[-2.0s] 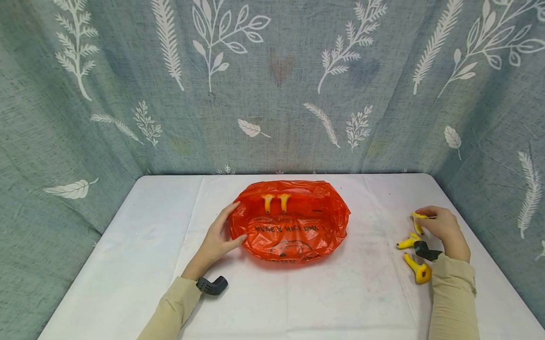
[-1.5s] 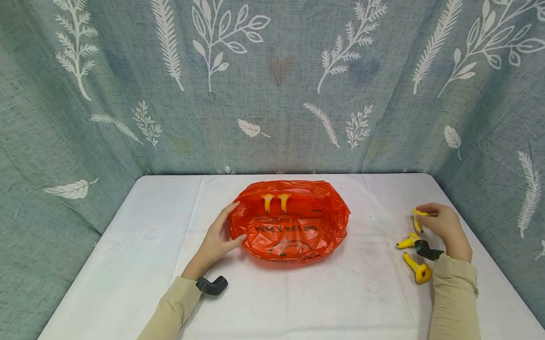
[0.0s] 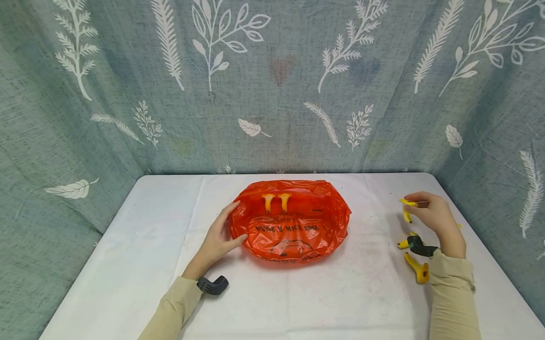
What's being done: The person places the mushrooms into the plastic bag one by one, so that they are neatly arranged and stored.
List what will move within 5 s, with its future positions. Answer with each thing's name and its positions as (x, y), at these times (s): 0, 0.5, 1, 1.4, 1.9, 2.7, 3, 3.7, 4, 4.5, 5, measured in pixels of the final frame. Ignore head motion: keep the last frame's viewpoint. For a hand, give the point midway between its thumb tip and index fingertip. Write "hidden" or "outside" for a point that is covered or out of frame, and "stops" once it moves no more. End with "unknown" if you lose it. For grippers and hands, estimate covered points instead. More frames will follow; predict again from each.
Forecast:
yellow chanterelle mushroom: (407, 209) (395, 208) (385, 207) (376, 203) (369, 202) (361, 199) (356, 199) (345, 201) (338, 203) (322, 211) (309, 218)
right hand: (393, 202) (381, 202) (371, 201) (363, 197) (356, 195) (349, 192) (345, 192) (333, 194) (327, 197) (311, 206) (295, 213)

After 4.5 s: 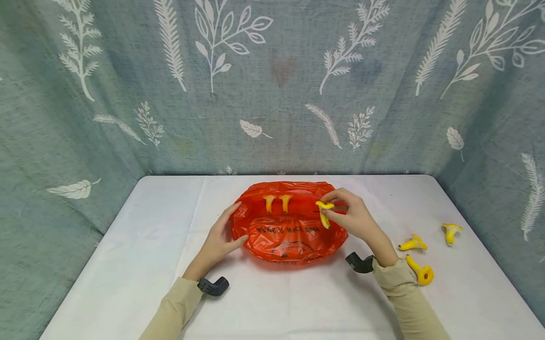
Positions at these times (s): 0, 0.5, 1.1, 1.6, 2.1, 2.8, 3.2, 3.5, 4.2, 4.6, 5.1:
yellow chanterelle mushroom: (324, 212) (310, 219) (297, 218) (295, 208) (298, 203) stops
right hand: (312, 207) (296, 214) (284, 212) (281, 203) (287, 199) (294, 201) (293, 202) (294, 204) (292, 206) (288, 204) (287, 209)

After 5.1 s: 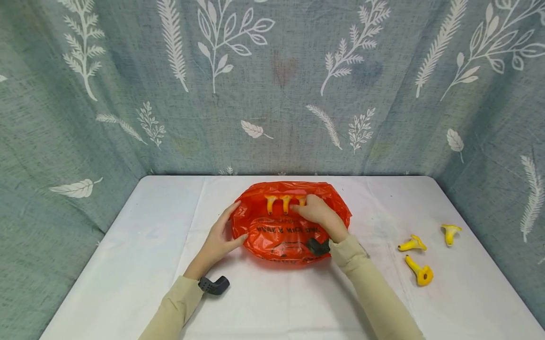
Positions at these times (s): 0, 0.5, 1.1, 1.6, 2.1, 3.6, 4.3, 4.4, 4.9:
right hand: (288, 209) (289, 206) (316, 208) (360, 200) (408, 198) (433, 227) stops

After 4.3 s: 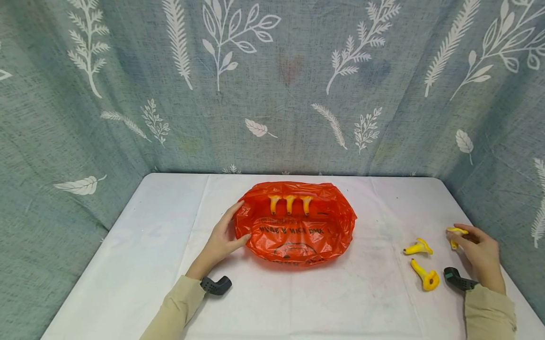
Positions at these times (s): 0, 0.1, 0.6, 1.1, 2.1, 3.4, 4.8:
yellow chanterelle mushroom: (456, 236) (456, 236) (454, 236) (453, 234) (449, 217) (403, 199) (358, 200)
right hand: (439, 230) (439, 229) (437, 230) (436, 227) (430, 211) (385, 192) (342, 195)

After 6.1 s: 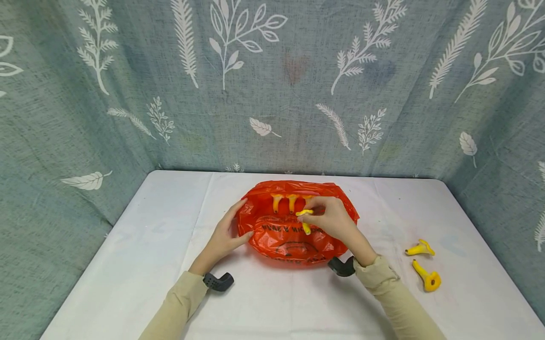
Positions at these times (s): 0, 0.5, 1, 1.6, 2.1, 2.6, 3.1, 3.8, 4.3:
yellow chanterelle mushroom: (305, 219) (292, 217) (281, 214) (276, 222) stops
right hand: (290, 215) (277, 213) (267, 211) (265, 218) (265, 219) (263, 220) (264, 218) (274, 215) (299, 205)

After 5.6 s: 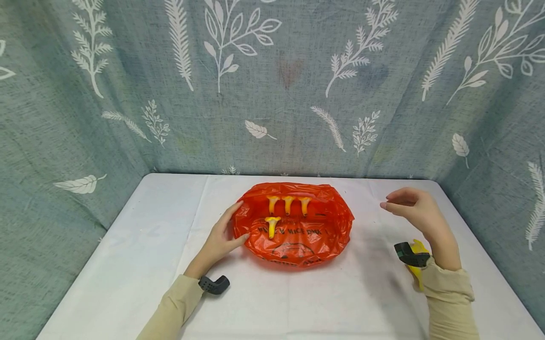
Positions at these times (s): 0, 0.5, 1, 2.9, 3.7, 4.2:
yellow chanterelle mushroom: (418, 246) (418, 246) (418, 246) (417, 243) (412, 230) (407, 223)
right hand: (373, 201) (396, 210) (408, 230) (408, 238) (400, 225) (393, 218)

